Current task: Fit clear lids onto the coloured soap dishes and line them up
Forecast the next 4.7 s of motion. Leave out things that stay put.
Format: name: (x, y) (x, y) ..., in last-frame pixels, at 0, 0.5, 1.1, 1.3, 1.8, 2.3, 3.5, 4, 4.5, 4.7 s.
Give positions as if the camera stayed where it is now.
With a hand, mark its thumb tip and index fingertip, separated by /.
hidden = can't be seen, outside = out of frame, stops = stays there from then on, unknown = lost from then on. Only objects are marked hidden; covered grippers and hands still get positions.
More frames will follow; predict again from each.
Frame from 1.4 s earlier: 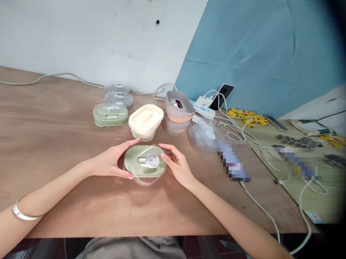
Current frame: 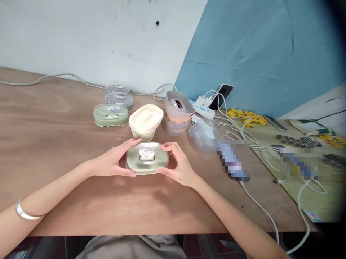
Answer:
green soap dish: (147, 160) (146, 161) (112, 150) (87, 130) (113, 93) stops
clear lid with sticker: (147, 157) (146, 157) (112, 145) (86, 124) (112, 90) stops
white tissue: (208, 130) (208, 130) (208, 130) (208, 130) (208, 130) (208, 130) (208, 130) (208, 130) (209, 112) (256, 91)
left hand: (135, 174)/(143, 139) (135, 175)/(143, 140) (98, 158)/(115, 134) (79, 133)/(94, 115) (114, 97)/(103, 81) unknown
right hand: (156, 171)/(162, 151) (155, 170)/(161, 152) (155, 182)/(153, 152) (155, 181)/(153, 152) (156, 178)/(155, 151) (157, 177)/(156, 152) (169, 155)/(170, 142) (216, 116)/(214, 115) (211, 108)/(212, 107) (246, 89)/(235, 96)

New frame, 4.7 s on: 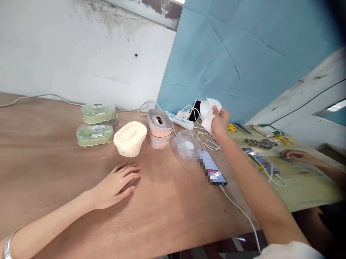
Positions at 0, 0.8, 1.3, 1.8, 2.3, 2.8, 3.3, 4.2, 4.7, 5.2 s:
white tissue: (209, 114) (138, 205) (189, 120) (171, 153) (143, 207) (170, 164) (188, 136) (188, 131) (185, 138) (185, 138)
cream soap dish base: (130, 135) (130, 135) (130, 135) (130, 135) (130, 135) (130, 135) (130, 135) (131, 134) (144, 181) (145, 193)
left hand: (133, 185)/(142, 178) (134, 178)/(125, 191) (140, 196)/(127, 203) (139, 193)/(135, 198) (137, 195)/(125, 204) (139, 201)/(137, 211) (138, 210)/(134, 210) (133, 146)/(124, 130) (131, 196)/(141, 172) (129, 212)/(141, 172)
right hand: (209, 107)/(203, 113) (141, 197)/(140, 199) (194, 116)/(189, 117) unknown

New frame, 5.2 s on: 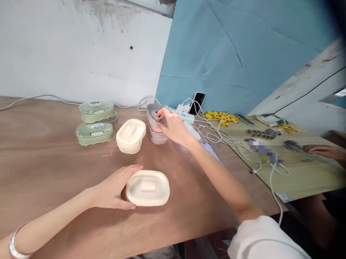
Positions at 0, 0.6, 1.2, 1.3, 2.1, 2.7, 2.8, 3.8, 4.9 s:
cream soap dish base: (148, 188) (144, 196) (138, 183) (139, 184) (138, 184) hidden hidden hidden hidden
lilac slotted soap dish tray: (156, 115) (148, 172) (139, 181) (140, 181) (140, 182) (140, 182) (137, 183) (131, 190) (101, 164)
clear lid with sticker: hidden hidden (183, 140) (183, 140) (195, 129) (140, 178) (136, 180) (130, 186) (100, 160)
left hand: (133, 207)/(143, 168) (132, 202)/(139, 165) (130, 202)/(135, 161) (129, 200)/(135, 162) (130, 200)/(135, 161) (130, 199)/(130, 155) (129, 200)/(130, 156) (130, 206)/(135, 165) (87, 172)/(100, 156)
right hand: (160, 122)/(156, 120) (169, 151)/(163, 156) (149, 168)/(153, 168) (160, 158)/(162, 155) (217, 139)/(210, 145) (147, 168)/(148, 163) (143, 172)/(142, 165) (128, 180)/(126, 169) (146, 155)/(139, 140)

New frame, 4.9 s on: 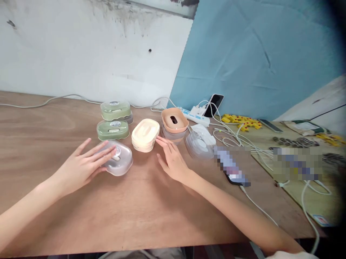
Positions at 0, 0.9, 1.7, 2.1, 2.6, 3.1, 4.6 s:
lilac slotted soap dish tray: (117, 159) (113, 151) stops
clear lid with sticker: (117, 155) (113, 148) stops
cream soap dish base: (145, 132) (159, 184) (144, 183) (160, 193) (160, 196) (162, 210) hidden
pink slotted soap dish tray: (175, 119) (175, 119) (169, 178) (158, 179) (160, 187) (163, 201) (152, 183)
clear lid with sticker: hidden hidden hidden hidden (196, 146) (196, 146) (159, 178)
left hand: (107, 165)/(119, 151) (148, 209)/(160, 172) (148, 200)/(150, 160) (145, 199)/(148, 159) (141, 202)/(157, 176) (143, 209)/(159, 183) (144, 197)/(144, 156)
right hand: (160, 155)/(154, 140) (175, 144)/(170, 140) (186, 160)/(187, 166) (168, 169)/(170, 161) (168, 194)/(175, 175) (167, 236)/(188, 199) (177, 173)/(180, 176)

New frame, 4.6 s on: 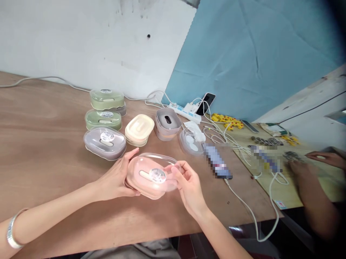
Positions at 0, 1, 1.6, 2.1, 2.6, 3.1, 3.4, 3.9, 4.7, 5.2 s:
pink slotted soap dish tray: (146, 178) (144, 174) (143, 173) (142, 172) (145, 171) (147, 173) (111, 103) (107, 114) stops
clear lid with sticker: (155, 173) (144, 171) (142, 171) (144, 169) (147, 169) (150, 171) (116, 98) (109, 110) (73, 118) (60, 93)
left hand: (138, 192)/(139, 150) (136, 189)/(139, 149) (140, 188)/(130, 151) (141, 190)/(141, 152) (141, 183)/(148, 149) (137, 182)/(159, 145) (117, 120)/(109, 63) (115, 125)/(113, 96) (77, 123)/(73, 116) (30, 86)/(35, 94)
right hand: (173, 168)/(175, 170) (156, 175)/(145, 166) (141, 189)/(140, 170) (142, 188)/(141, 172) (143, 190)/(140, 167) (175, 164)/(174, 149) (171, 166)/(175, 151) (161, 166)/(165, 154) (150, 159)/(145, 150) (148, 162)/(152, 150)

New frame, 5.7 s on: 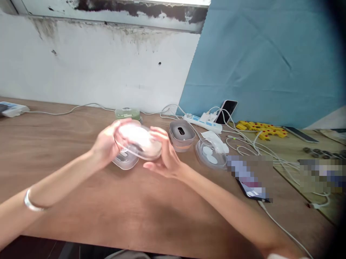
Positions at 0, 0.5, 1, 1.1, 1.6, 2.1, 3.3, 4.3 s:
clear lid with sticker: (138, 140) (122, 117) (125, 124) stops
cream soap dish base: (154, 140) (154, 140) (154, 140) (154, 140) (154, 140) (153, 139) (163, 184) (163, 182)
lilac slotted soap dish tray: (182, 132) (182, 132) (182, 132) (182, 132) (182, 132) (182, 132) (182, 132) (187, 143)
left hand: (120, 123)/(132, 120) (120, 125)/(115, 108) (122, 133)/(117, 116) (122, 133)/(118, 116) (122, 134)/(117, 117) (129, 143)/(131, 132) (152, 196)/(162, 171) (152, 194)/(160, 164)
right hand: (143, 166)/(148, 135) (131, 123)/(132, 108) (133, 131)/(133, 116) (133, 131)/(133, 117) (132, 131)/(135, 116) (159, 142)/(153, 137) (199, 155)/(188, 140) (201, 159)/(197, 156)

